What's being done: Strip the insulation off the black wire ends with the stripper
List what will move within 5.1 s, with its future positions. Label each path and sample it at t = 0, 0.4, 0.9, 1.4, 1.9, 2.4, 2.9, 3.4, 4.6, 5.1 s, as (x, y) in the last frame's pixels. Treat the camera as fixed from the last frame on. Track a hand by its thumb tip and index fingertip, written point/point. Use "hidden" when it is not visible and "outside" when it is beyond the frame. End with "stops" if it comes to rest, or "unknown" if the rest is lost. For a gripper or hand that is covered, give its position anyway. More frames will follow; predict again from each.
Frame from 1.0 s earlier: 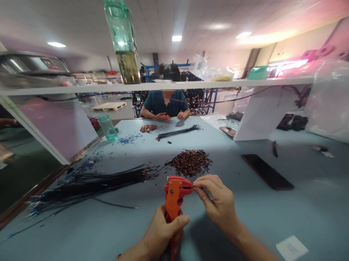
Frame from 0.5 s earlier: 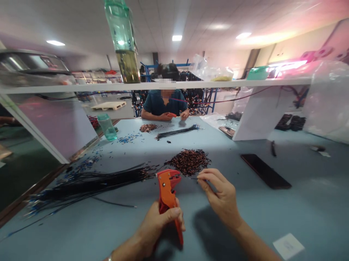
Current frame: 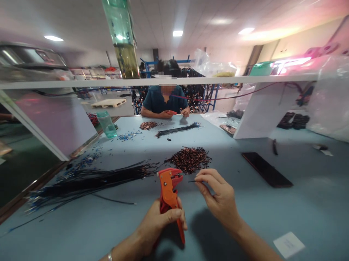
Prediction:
orange and red wire stripper: (169, 191) (169, 190) (166, 190) (181, 212) (182, 212) (183, 212) (183, 210) (182, 206) (146, 175) (147, 177)
short black wire piece: (194, 181) (188, 187) (183, 189) hidden hidden hidden hidden hidden (181, 197) hidden
left hand: (183, 210)/(181, 206) (184, 210)/(181, 206) (181, 206)/(178, 206) (173, 204)/(176, 200) (172, 201)/(175, 198) (173, 202)/(175, 199) (172, 200)/(171, 206) (177, 202)/(170, 207) (162, 182)/(158, 180) (163, 184)/(160, 183)
right hand: (200, 180)/(196, 182) (193, 185)/(191, 188) (187, 190)/(185, 195) (182, 204)/(185, 203) (187, 204)/(187, 207) (185, 204)/(187, 209) (185, 206)/(187, 210) (183, 206)/(183, 210) (188, 196)/(182, 199) (188, 190)/(186, 195)

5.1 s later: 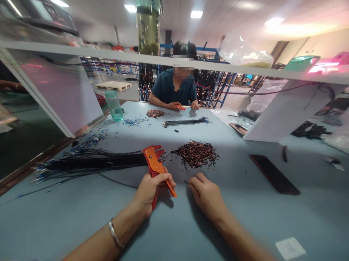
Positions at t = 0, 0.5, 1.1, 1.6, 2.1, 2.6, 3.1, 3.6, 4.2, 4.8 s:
orange and red wire stripper: (155, 165) (161, 166) (180, 183) (183, 187) stops
short black wire piece: (187, 182) (191, 185) (204, 181) (202, 178) (203, 178) (203, 179) (203, 179) (203, 179) (203, 180) (206, 180)
left hand: (171, 174)/(167, 172) (176, 180)/(172, 176) (189, 208)/(187, 202) (191, 216)/(189, 209) (191, 217)/(188, 210) (192, 219)/(187, 213) (193, 216)/(185, 213) (194, 215)/(184, 214) (195, 214)/(183, 212) (198, 207)/(183, 214)
right hand: (193, 182)/(190, 186) (197, 182)/(193, 187) (209, 176)/(206, 180) (205, 178)/(203, 180) (205, 179)/(202, 183) stops

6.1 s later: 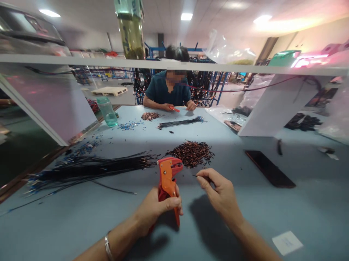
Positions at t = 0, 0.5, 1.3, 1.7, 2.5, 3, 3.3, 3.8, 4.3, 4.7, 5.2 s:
orange and red wire stripper: (168, 180) (180, 201) (184, 207) (185, 208) (185, 204) (185, 202) (184, 198) (175, 185) (124, 155) (118, 159) (117, 160)
short black wire piece: (196, 175) hidden hidden hidden hidden hidden hidden hidden (187, 181) (185, 187) hidden
left hand: (182, 199)/(177, 194) (174, 197)/(176, 193) (173, 193)/(177, 191) (173, 194)/(177, 192) (173, 192)/(173, 198) (174, 192)/(173, 199) (176, 193)/(171, 197) (169, 188)/(168, 186) (144, 163)/(139, 161) (132, 160)/(129, 160) (130, 160)/(126, 160)
right hand: (200, 177)/(197, 181) (188, 188)/(190, 191) (187, 202)/(189, 202) (185, 202)/(189, 203) (184, 202)/(185, 203) (184, 203)/(185, 202) (185, 203)/(185, 205) (183, 190)/(186, 197) (191, 185)/(188, 185) (190, 185)/(186, 188) (160, 177)/(158, 178)

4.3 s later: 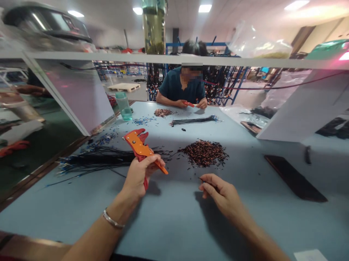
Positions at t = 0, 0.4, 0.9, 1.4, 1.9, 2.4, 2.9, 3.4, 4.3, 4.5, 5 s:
orange and red wire stripper: (140, 147) (135, 150) (133, 151) (142, 152) (171, 167) (182, 176) (185, 179) (185, 181) stops
short black wire piece: hidden hidden hidden (190, 178) (200, 165) (206, 168) (203, 173) stops
left hand: (158, 156)/(154, 154) (146, 153)/(144, 152) (145, 153)/(141, 152) (153, 157)/(151, 156) (179, 185)/(177, 180) (187, 200)/(185, 193) (190, 206)/(188, 197) (191, 209)/(189, 200) (193, 211)/(188, 201) (196, 210)/(188, 203) (200, 208)/(188, 204)
right hand: (204, 183)/(200, 182) (202, 182)/(198, 185) (171, 172)/(169, 172) (199, 176)/(193, 177) (206, 168)/(201, 167) (214, 172)/(206, 170) (211, 175)/(206, 177) stops

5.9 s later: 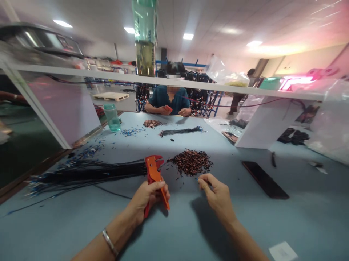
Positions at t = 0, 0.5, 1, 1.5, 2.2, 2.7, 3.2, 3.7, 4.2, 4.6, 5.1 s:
orange and red wire stripper: (154, 174) (164, 178) (165, 180) (173, 186) (164, 182) (184, 213) (186, 214) (186, 215) (186, 216) (184, 212) (182, 203)
short black wire piece: (200, 181) (187, 187) (183, 190) (186, 188) (188, 188) hidden hidden hidden hidden hidden hidden
left hand: (168, 183)/(164, 183) (175, 195)/(173, 191) (175, 195)/(174, 191) (182, 211)/(182, 204) (172, 196)/(172, 191) (174, 202)/(178, 195) (171, 199)/(177, 194) (172, 199)/(177, 194) (172, 197)/(176, 198) (173, 197)/(173, 205) (175, 199)/(172, 203)
right hand: (201, 179)/(201, 187) (190, 189)/(189, 191) (189, 191)/(184, 194) (192, 188)/(188, 191) (190, 190)/(188, 193) (187, 201)/(188, 200) (189, 208)/(186, 204) (185, 208)/(186, 207) (184, 208)/(187, 210) (183, 209)/(184, 211) (181, 204)/(181, 216)

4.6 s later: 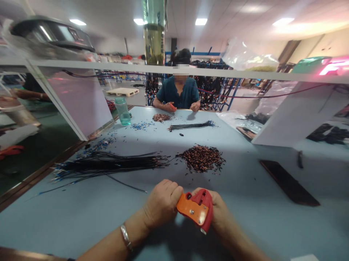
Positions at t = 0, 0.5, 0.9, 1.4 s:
orange and red wire stripper: (193, 208) (190, 199) (161, 164) (159, 170)
left hand: (181, 192)/(181, 199) (183, 195)/(180, 198) (170, 176)/(168, 172) (170, 177)/(170, 172)
right hand: (191, 205)/(192, 207) (189, 200)/(190, 212) (205, 178)/(205, 181) (203, 181)/(203, 178)

